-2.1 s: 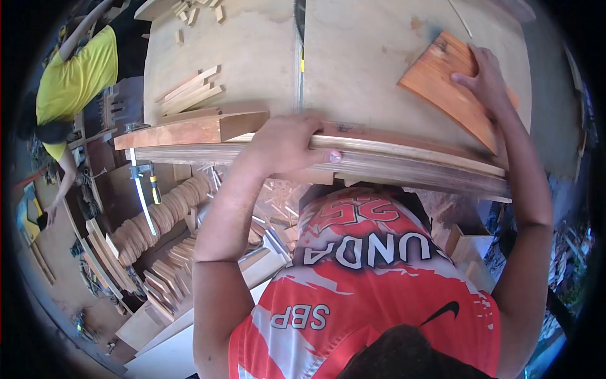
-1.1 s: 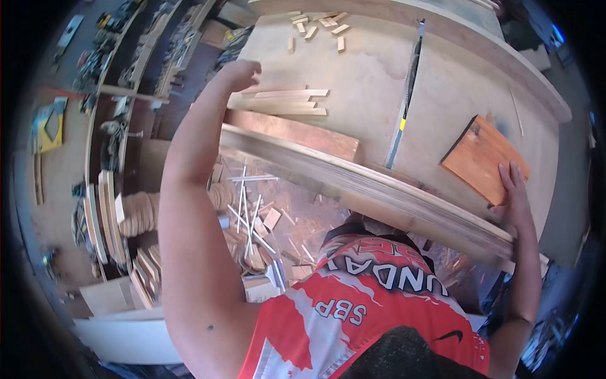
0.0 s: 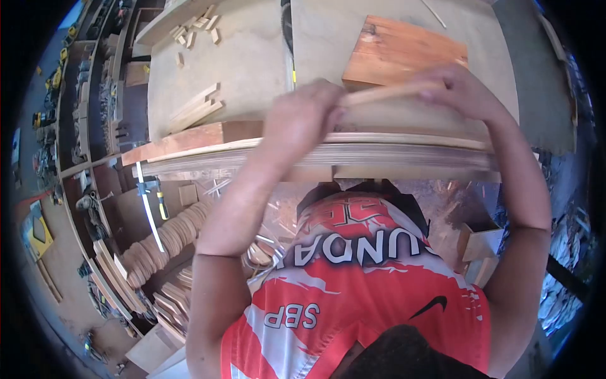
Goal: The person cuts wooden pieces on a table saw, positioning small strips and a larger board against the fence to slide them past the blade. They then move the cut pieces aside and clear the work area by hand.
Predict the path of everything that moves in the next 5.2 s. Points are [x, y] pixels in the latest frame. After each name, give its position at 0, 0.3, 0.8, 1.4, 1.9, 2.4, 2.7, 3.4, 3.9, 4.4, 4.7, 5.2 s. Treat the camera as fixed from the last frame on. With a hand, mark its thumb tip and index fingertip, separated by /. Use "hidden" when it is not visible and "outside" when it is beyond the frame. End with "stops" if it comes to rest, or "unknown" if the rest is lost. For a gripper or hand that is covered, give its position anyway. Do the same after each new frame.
orange wooden board: [405, 55] [405, 55] [405, 55] [404, 60] [387, 76] [373, 91] [365, 89] [368, 87] [377, 81] stops
plywood crosscut sled with clamped stop block: [317, 66] [317, 66] [317, 66] [317, 66] [317, 66] [317, 66] [317, 66] [317, 66] [317, 66] [305, 48] stops
long pale wooden strip: [388, 93] [427, 129] [392, 126] [401, 127] [401, 127] hidden hidden hidden hidden hidden hidden hidden
left hand: [341, 108]/[337, 93] [335, 118]/[326, 110] [337, 119]/[328, 123] [338, 117]/[331, 121] [325, 116]/[309, 122] [316, 172]/[309, 164] [291, 193]/[293, 192] [280, 133]/[283, 129] [295, 168]/[297, 165] [396, 142]/[389, 146] [395, 152]/[388, 155] [394, 161]/[387, 161]
right hand: [421, 97]/[411, 85] [466, 132]/[454, 120] [433, 127]/[423, 122] [413, 49]/[413, 21] [388, 77]/[388, 32] [378, 88]/[374, 43] [376, 85]/[379, 39] [373, 87]/[382, 45] [378, 83]/[388, 40] [384, 90]/[388, 42] [387, 93]/[394, 42] [389, 88]/[398, 43]

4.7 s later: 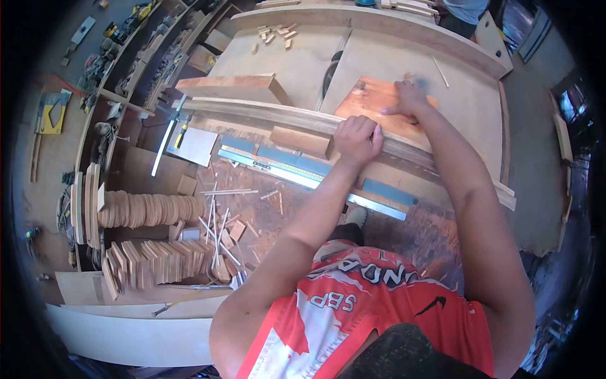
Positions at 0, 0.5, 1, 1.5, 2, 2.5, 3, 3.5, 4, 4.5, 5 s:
orange wooden board: [382, 107] [384, 107] [382, 97] [380, 105] [383, 107] [411, 104] [416, 101] [416, 101] [416, 101] [416, 101] [422, 110]
plywood crosscut sled with clamped stop block: [341, 76] [339, 75] [332, 72] [324, 77] stops
short wooden strip with dark knot: hidden hidden hidden hidden hidden hidden [327, 110] [327, 110] [327, 110] [317, 114] [317, 117]
small wooden block: hidden hidden hidden hidden hidden hidden [297, 104] [296, 99] [277, 40] hidden hidden
left hand: [378, 124]/[373, 126] [376, 129]/[371, 131] [379, 124]/[372, 122] [300, 184]/[298, 186] [279, 185]/[284, 187] [212, 92]/[210, 87] [243, 67]/[234, 80] stops
right hand: [384, 112]/[397, 83] [387, 112]/[401, 85] [392, 106]/[398, 79] [385, 111]/[393, 86] [381, 96]/[398, 84] [411, 72]/[429, 77] [354, 111]/[357, 110] [299, 106]/[300, 107] [283, 48]/[291, 41] [343, 121]/[339, 120] [422, 81]/[432, 72]

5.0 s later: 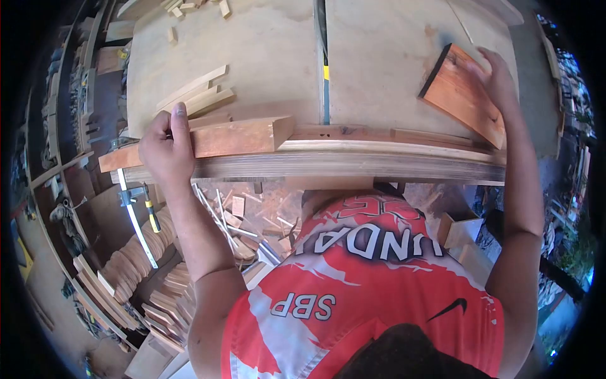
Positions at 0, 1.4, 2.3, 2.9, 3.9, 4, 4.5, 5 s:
orange wooden board: [464, 95] [459, 90] [441, 101] [444, 97] [407, 91] [409, 91] [405, 93] [402, 82]
left hand: [179, 101]/[176, 131] [178, 104]/[181, 131] [168, 117]/[178, 134] [177, 107]/[179, 130] [177, 104]/[179, 130] [178, 105]/[178, 130] [175, 103]/[174, 130] [154, 211]/[161, 198]
right hand: [470, 59]/[479, 45] [456, 97]/[458, 93] [452, 80]/[462, 69] [477, 86]/[494, 76] [441, 71]/[454, 60] [452, 80]/[457, 58] [407, 78]/[418, 48] [405, 71]/[417, 42]

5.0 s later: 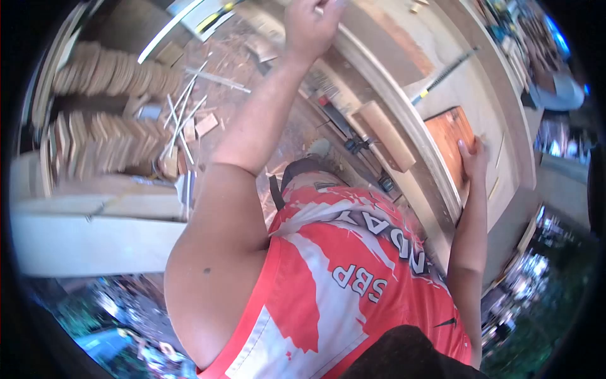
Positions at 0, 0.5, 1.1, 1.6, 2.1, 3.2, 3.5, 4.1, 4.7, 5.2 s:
orange wooden board: [451, 144] [449, 138] [452, 146] [452, 146] [458, 151] [453, 139] [451, 142] [451, 144] [484, 195] [493, 188]
plywood crosscut sled with clamped stop block: [436, 90] [436, 90] [436, 90] [458, 98] [465, 106] [458, 97] [445, 98] stops
left hand: outside/[335, 1] [329, 97]/[329, 96] [325, 110]/[323, 107] [470, 192]/[464, 192] [469, 201]/[463, 198] [466, 194]/[464, 186] [377, 210]/[379, 205] [300, 106]/[298, 107] outside outside
right hand: [459, 140]/[477, 134] [457, 146]/[473, 139] [453, 153]/[475, 141] [456, 154]/[478, 138] [459, 160]/[482, 148] [455, 152]/[476, 133] [456, 154]/[476, 134] [468, 139]/[477, 135] [501, 196]/[502, 197] [448, 173]/[446, 170]

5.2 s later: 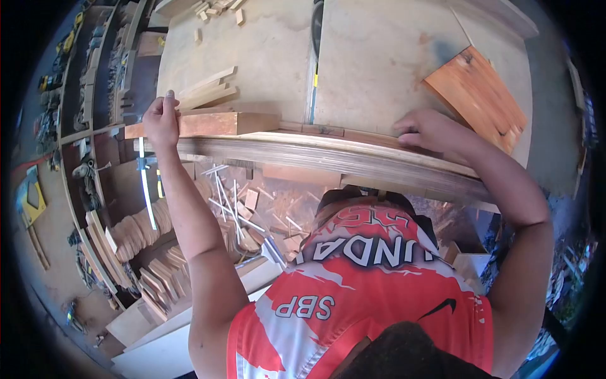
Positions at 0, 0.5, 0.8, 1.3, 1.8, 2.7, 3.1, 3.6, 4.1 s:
long pale wooden strip: [388, 138] [374, 128] [318, 120] [362, 113] [425, 135] [442, 139] [442, 139] [446, 121] [440, 119]
short wooden strip with dark knot: [324, 130] [324, 130] [347, 128] [381, 125] [409, 125] [414, 130] stops
small wooden block: [292, 126] [292, 126] [289, 116] [322, 113] [237, 2] stops
right hand: [402, 134]/[402, 130] [387, 132]/[381, 122] [312, 121]/[312, 119] [366, 115]/[359, 113] [431, 135]/[428, 132] [239, 35]/[239, 7] [452, 124]/[454, 118] [449, 135]/[450, 121] [451, 124]/[448, 115]

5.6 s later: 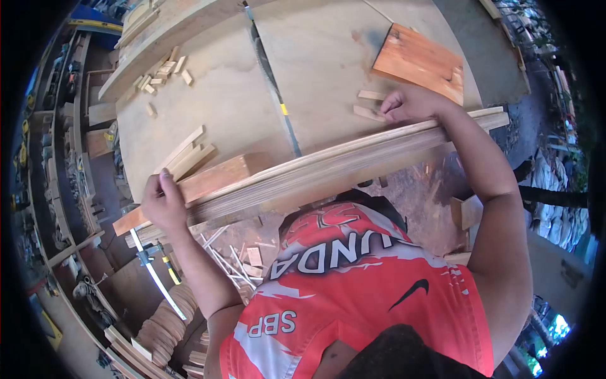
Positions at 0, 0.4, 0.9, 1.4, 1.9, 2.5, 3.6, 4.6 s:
short wooden strip with dark knot: [369, 114] [381, 99] [322, 144] [294, 145] [287, 156] [284, 154] hidden hidden
long thin wooden stick: [213, 238] [213, 238] [213, 238] [213, 238] [213, 238] [213, 238] [213, 238] [225, 231]
left hand: [164, 167]/[169, 177] [158, 169]/[168, 179] [159, 170]/[166, 180] [158, 171]/[167, 178] [158, 174]/[167, 180] [157, 174]/[166, 181] [172, 225]/[168, 213] [241, 256]/[239, 251]
right hand: [388, 118]/[386, 115] [402, 101]/[399, 104] [344, 136]/[341, 133] [312, 139]/[310, 136] [307, 148]/[295, 149] [307, 150]/[293, 149] [313, 276]/[305, 260] [349, 209]/[351, 199]

